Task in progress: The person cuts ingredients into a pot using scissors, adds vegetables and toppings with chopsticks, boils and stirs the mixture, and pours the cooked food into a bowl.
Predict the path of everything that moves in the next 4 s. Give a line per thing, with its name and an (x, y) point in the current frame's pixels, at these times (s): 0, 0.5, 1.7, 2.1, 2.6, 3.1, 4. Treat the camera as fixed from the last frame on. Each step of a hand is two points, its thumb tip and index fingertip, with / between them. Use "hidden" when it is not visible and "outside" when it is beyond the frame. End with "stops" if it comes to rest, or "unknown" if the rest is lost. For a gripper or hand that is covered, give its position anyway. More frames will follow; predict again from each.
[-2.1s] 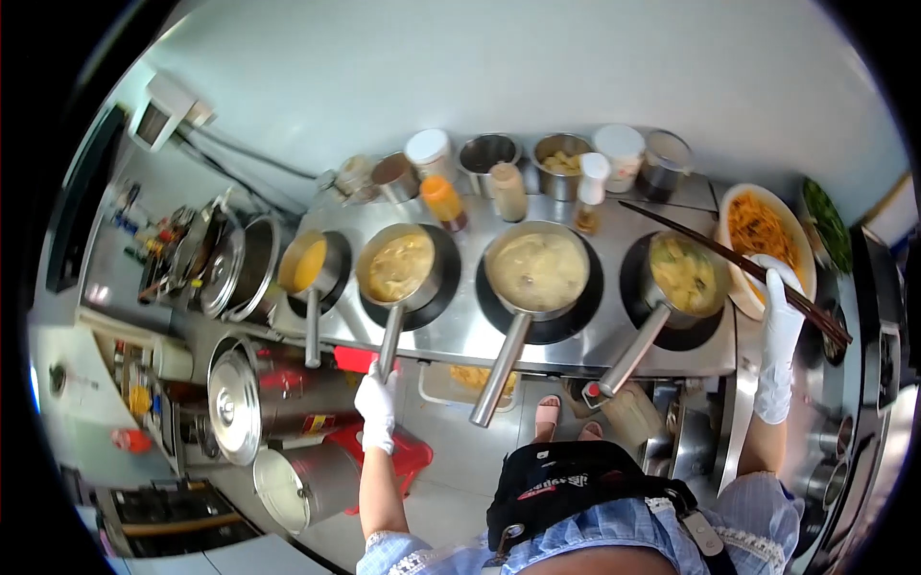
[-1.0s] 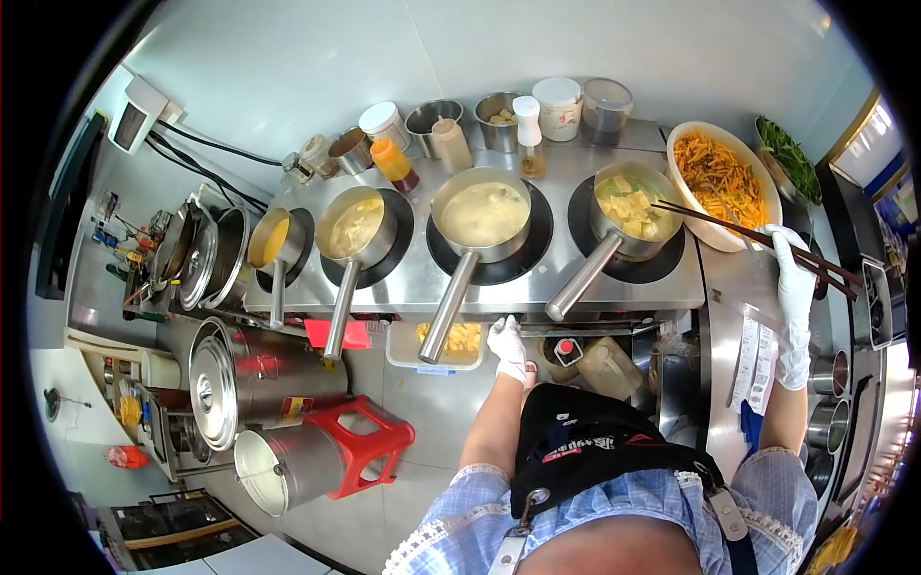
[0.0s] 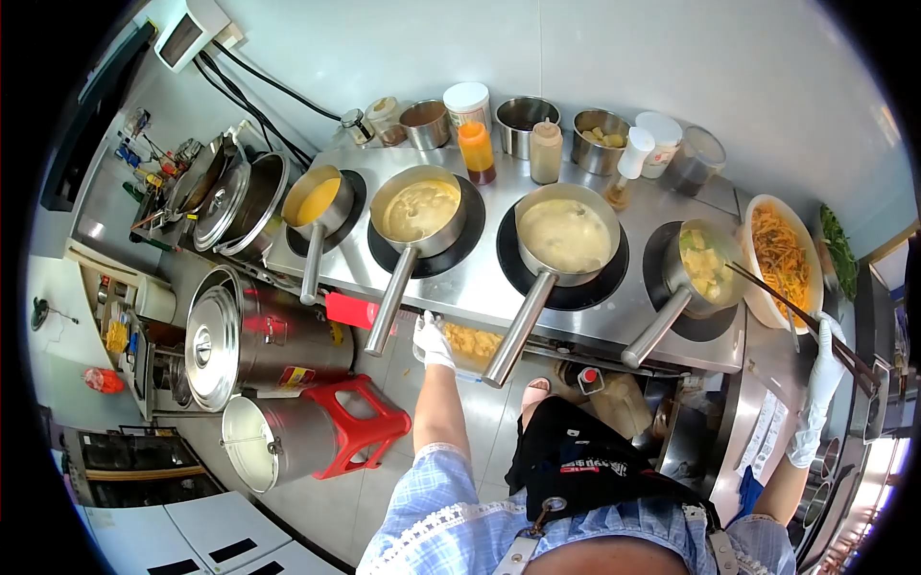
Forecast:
long dark wooden chopsticks: (806, 318) (806, 315) (771, 301) (791, 313) (795, 307) (787, 303) (808, 326)
left hand: (428, 310)/(422, 310) (425, 309)/(424, 313) (625, 355)/(629, 359) (615, 349)/(620, 351) (626, 344)/(628, 345) (636, 343)/(626, 320) (656, 375)/(647, 353)
right hand: (825, 324)/(821, 317) (822, 322)/(819, 311) (769, 300)/(768, 293) (786, 313)/(786, 306) (790, 304)/(787, 300) (782, 301)/(780, 293) (802, 322)/(801, 318)

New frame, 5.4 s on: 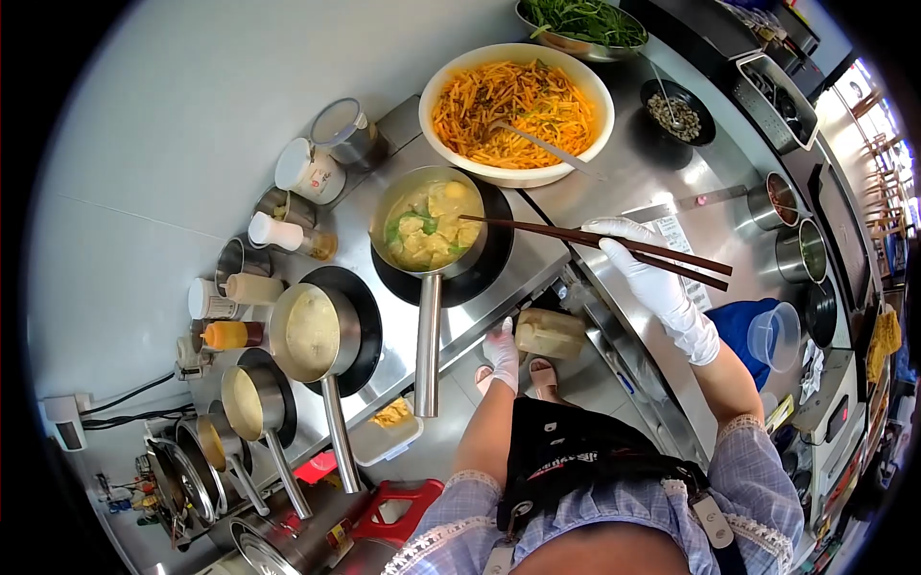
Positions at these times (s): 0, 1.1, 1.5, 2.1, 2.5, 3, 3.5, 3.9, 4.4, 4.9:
long dark wooden chopsticks: (596, 241) (449, 188) (504, 185) (621, 374) (773, 466) (822, 425) (828, 416) (852, 410) (853, 428) (841, 443)
steel saucepan of noodle soup with greens: (429, 224) (429, 224) (428, 225) (464, 261) (656, 299) (792, 341) (802, 334) (800, 305) (801, 287) (798, 285)
left hand: (507, 318)/(501, 328) (398, 356)/(440, 354) (441, 356)/(446, 343) (457, 432)/(461, 411) (581, 484)/(581, 463) (721, 494)/(724, 475) (746, 466)/(745, 447) (757, 427)/(755, 410) (764, 403)/(763, 387) (763, 394)/(765, 378)
right hand: (603, 243)/(594, 231) (434, 195)/(434, 196) (480, 191)/(480, 192) (593, 383)/(593, 367) (765, 465)/(771, 459) (832, 437)/(828, 427) (838, 436)/(834, 429) (860, 438)/(856, 429) (860, 457)/(858, 448) (849, 458)/(844, 452)

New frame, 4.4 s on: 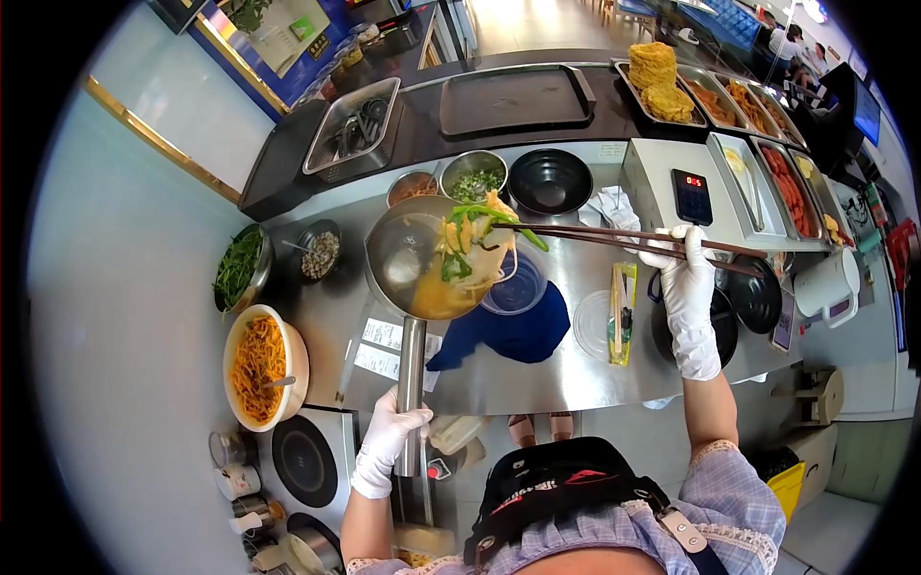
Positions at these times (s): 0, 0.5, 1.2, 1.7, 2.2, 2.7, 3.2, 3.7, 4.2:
long dark wooden chopsticks: (630, 240) (645, 266) (625, 290) (603, 271) (586, 260) (620, 267) (617, 273) (655, 304) (671, 309)
steel saucepan of noodle soup with greens: (433, 259) (442, 253) (439, 252) (445, 248) (459, 241) (462, 245) (468, 245) (484, 240) (496, 245)
left hand: (429, 413)/(424, 400) (436, 400)/(429, 387) (438, 397)/(428, 381) (443, 393)/(432, 375) (447, 391)/(437, 374) (447, 391)/(435, 374) (444, 391)/(428, 369) (442, 388)/(423, 362) (445, 397)/(429, 370)
right hand: (696, 229)/(675, 233) (684, 253)/(669, 260) (610, 290)/(609, 287) (580, 276)/(578, 270) (569, 268)/(566, 252) (610, 273)/(603, 259) (609, 279)/(603, 266) (638, 306)/(636, 301) (656, 308)/(655, 300)

